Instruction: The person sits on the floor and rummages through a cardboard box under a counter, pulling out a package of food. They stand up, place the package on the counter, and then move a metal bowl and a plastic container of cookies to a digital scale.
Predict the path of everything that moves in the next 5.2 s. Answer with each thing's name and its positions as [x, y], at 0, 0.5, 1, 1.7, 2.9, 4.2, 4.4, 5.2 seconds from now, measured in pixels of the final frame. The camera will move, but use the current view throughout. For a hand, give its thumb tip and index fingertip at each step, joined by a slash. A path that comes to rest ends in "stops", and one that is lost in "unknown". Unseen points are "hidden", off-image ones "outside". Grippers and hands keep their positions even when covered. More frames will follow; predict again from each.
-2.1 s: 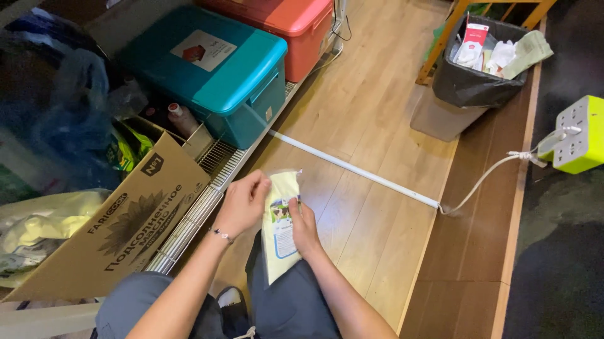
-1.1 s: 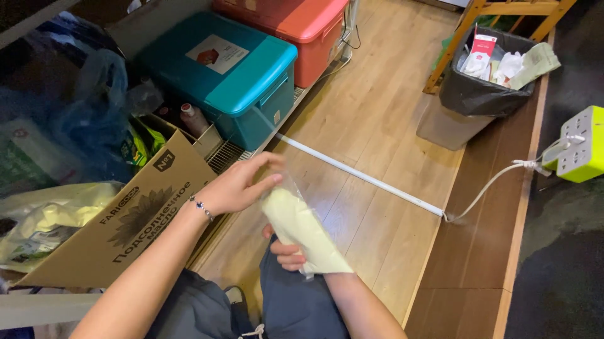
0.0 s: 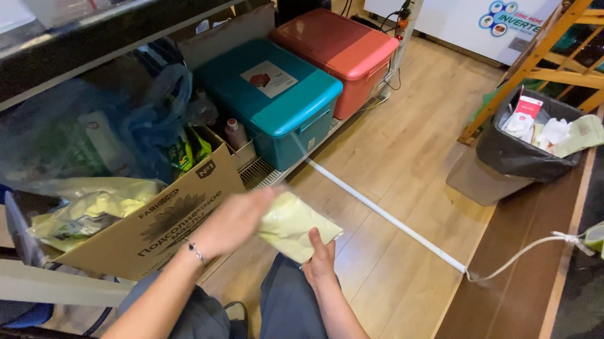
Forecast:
clear bag of pale yellow powder: [294, 226] [286, 227] [283, 219] [335, 180] outside outside outside outside
left hand: [271, 193]/[289, 187] [267, 199]/[274, 206] [247, 160]/[270, 168] [326, 132]/[322, 142] outside outside outside outside
right hand: [313, 230]/[315, 217] [302, 222]/[310, 210] [310, 219]/[319, 208] [352, 200]/[364, 193] outside outside outside outside

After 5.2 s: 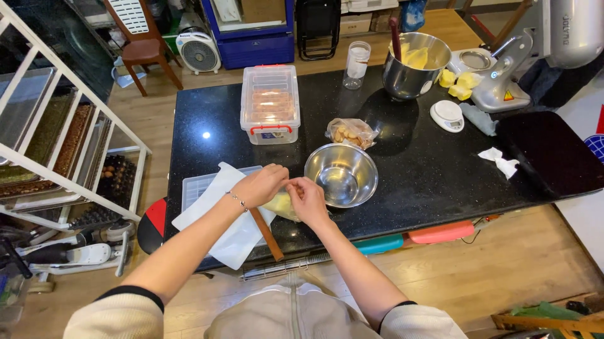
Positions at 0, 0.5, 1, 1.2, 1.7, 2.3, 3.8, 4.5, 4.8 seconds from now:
clear bag of pale yellow powder: [281, 205] [282, 205] [281, 206] [280, 206] [280, 207] [281, 202] [294, 206] [297, 213] [296, 217]

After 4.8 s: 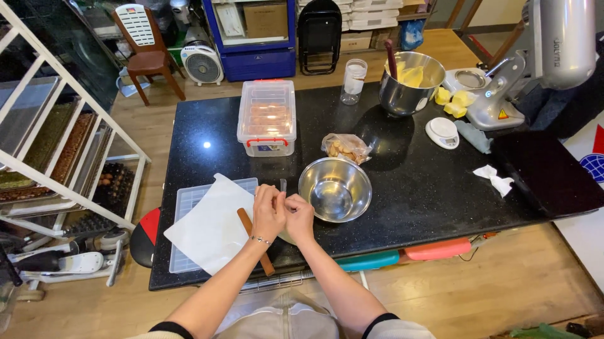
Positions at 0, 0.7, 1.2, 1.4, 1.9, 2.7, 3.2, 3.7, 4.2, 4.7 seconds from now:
clear bag of pale yellow powder: [286, 232] [281, 222] [297, 231] [302, 227] [299, 228] [291, 256] [315, 324] [314, 277] [309, 263] hidden
torn strip of clear plastic: [283, 186] [278, 160] [275, 193] [279, 192] hidden hidden hidden hidden hidden hidden
left hand: [283, 192]/[281, 202] [275, 161]/[278, 174] [300, 208]/[300, 210] [298, 213]/[302, 204] [295, 205]/[294, 207] [293, 239]/[289, 241] [273, 312]/[279, 298] [284, 313]/[288, 311] [291, 299]/[295, 298] outside
right hand: [279, 199]/[275, 207] [280, 202]/[281, 200] [306, 198]/[295, 201] [316, 200]/[307, 207] [334, 222]/[322, 217] [293, 247]/[295, 248] [322, 309]/[328, 311] [319, 285]/[317, 282] [309, 271]/[307, 271] outside

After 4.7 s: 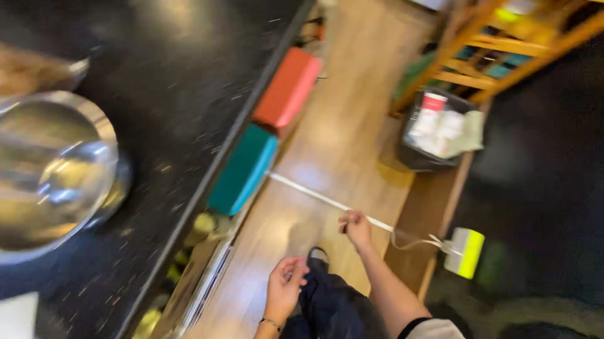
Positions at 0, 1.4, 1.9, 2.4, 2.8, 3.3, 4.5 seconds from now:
empty steel bowl: [49, 175] [49, 175] [49, 175] [49, 175] [49, 175] [49, 175] [72, 157]
pale green empty wrapper: [469, 134] [436, 119] [420, 129] [424, 131] [424, 131] [424, 131] hidden
left hand: [302, 264]/[303, 261] [388, 155]/[387, 160] [372, 164]/[373, 166] [378, 164]/[378, 169] [382, 140]/[381, 143] [321, 182]/[308, 169] outside
right hand: [353, 214]/[347, 213] [433, 119]/[431, 121] [422, 139]/[424, 126] [429, 139]/[427, 131] [452, 133]/[445, 139] [367, 150]/[361, 144] [104, 187]/[124, 169]

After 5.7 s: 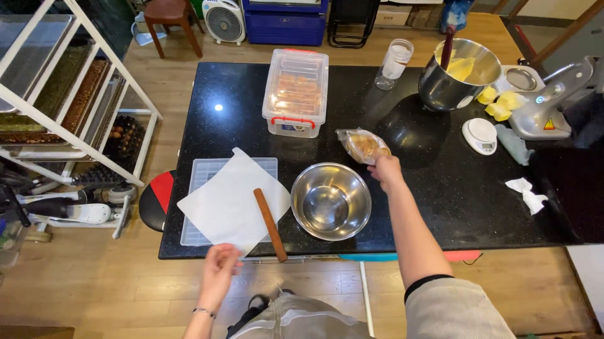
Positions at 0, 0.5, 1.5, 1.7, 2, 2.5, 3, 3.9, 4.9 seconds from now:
empty steel bowl: [330, 202] [330, 202] [330, 202] [330, 202] [339, 198] [348, 193] [354, 189] [408, 153] [417, 154]
clear bag of cookies: [362, 146] [337, 143] [290, 133] [298, 134] stops
white digital scale: [479, 136] [479, 136] [479, 136] [479, 136] [479, 136] [479, 136] [475, 136] [408, 195] [399, 183]
left hand: [238, 253]/[234, 249] [256, 238]/[257, 237] [236, 216]/[234, 213] [276, 203]/[267, 196] [302, 200]/[299, 199] [316, 206]/[307, 206] [325, 207]/[320, 206] [391, 175]/[374, 163] [355, 185]/[351, 191]
right hand: [376, 150]/[377, 156] [353, 139]/[356, 148] [329, 90]/[323, 103] [306, 119]/[326, 100] [310, 103]/[325, 96] [451, 135]/[459, 128] [461, 131]/[486, 120] [408, 193]/[423, 171] [413, 207]/[415, 194]

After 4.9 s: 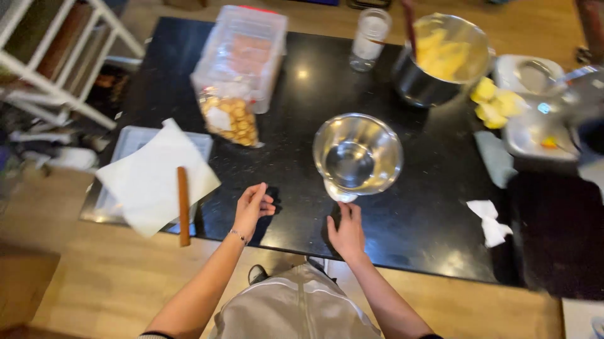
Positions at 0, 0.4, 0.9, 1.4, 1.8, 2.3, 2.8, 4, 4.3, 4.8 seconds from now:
left hand: [265, 184]/[267, 187] [158, 239]/[160, 231] [50, 295]/[42, 289] outside outside [14, 73]/[21, 76] outside outside outside outside
right hand: [331, 216]/[341, 202] [266, 222]/[278, 237] [160, 224]/[156, 210] [60, 157]/[57, 144] outside [58, 82]/[64, 82] outside outside outside outside

